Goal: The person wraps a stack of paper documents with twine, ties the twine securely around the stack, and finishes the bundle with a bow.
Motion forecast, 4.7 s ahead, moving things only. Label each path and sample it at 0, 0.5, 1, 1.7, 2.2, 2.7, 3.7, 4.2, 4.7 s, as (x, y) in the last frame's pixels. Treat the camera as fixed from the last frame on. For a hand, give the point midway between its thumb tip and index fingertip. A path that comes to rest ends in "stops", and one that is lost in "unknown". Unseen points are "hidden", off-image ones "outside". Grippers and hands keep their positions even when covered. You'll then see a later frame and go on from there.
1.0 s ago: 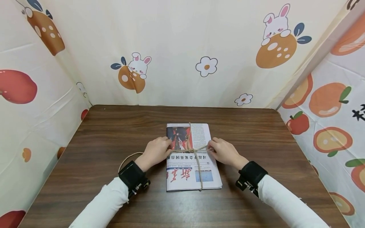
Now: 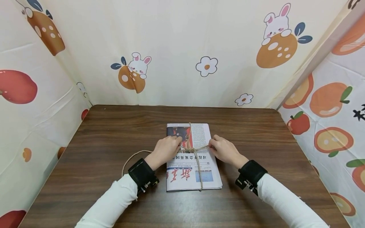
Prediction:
left hand: (180, 146) (182, 145) (186, 146) (187, 148) stops
right hand: (211, 149) (215, 146) (214, 141) (206, 134) (204, 134) (197, 136) (191, 142) (194, 146) (192, 150)

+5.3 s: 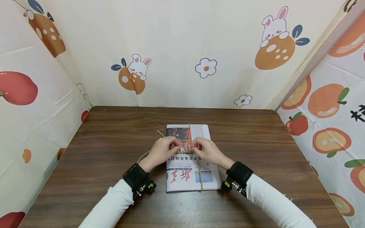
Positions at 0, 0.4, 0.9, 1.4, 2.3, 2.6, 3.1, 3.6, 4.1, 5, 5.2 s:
left hand: (178, 148) (175, 141) (175, 144) (176, 145) (170, 145) (168, 151) (174, 162) (186, 167) (197, 166) (184, 147) (186, 146)

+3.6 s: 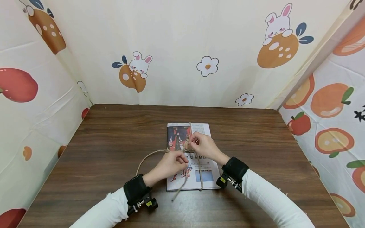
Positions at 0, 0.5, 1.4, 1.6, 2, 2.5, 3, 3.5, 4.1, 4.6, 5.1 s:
left hand: (187, 166) (198, 165) (184, 146) (187, 145) (184, 144) (183, 143) (183, 143) (179, 144) (177, 149) (175, 153) (179, 151)
right hand: (191, 143) (190, 144) (190, 145) (189, 145) (192, 151) (188, 163) (187, 163) (195, 156) (199, 153) (203, 152) (203, 151)

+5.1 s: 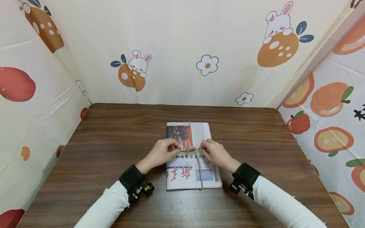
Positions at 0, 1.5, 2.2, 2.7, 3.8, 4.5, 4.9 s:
left hand: (179, 151) (189, 148) (192, 150) (191, 150) (191, 148) stops
right hand: (202, 151) (197, 150) (194, 149) (195, 149) (196, 150) (189, 151) (190, 151)

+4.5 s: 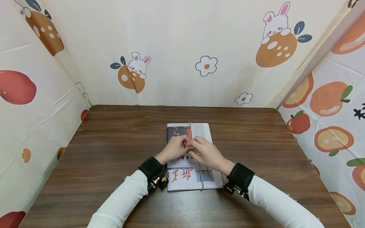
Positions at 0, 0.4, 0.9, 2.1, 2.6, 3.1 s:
left hand: (189, 147) (189, 148) (186, 146) (174, 146) stops
right hand: (189, 151) (190, 151) (198, 147) (207, 144) (210, 144) (210, 142)

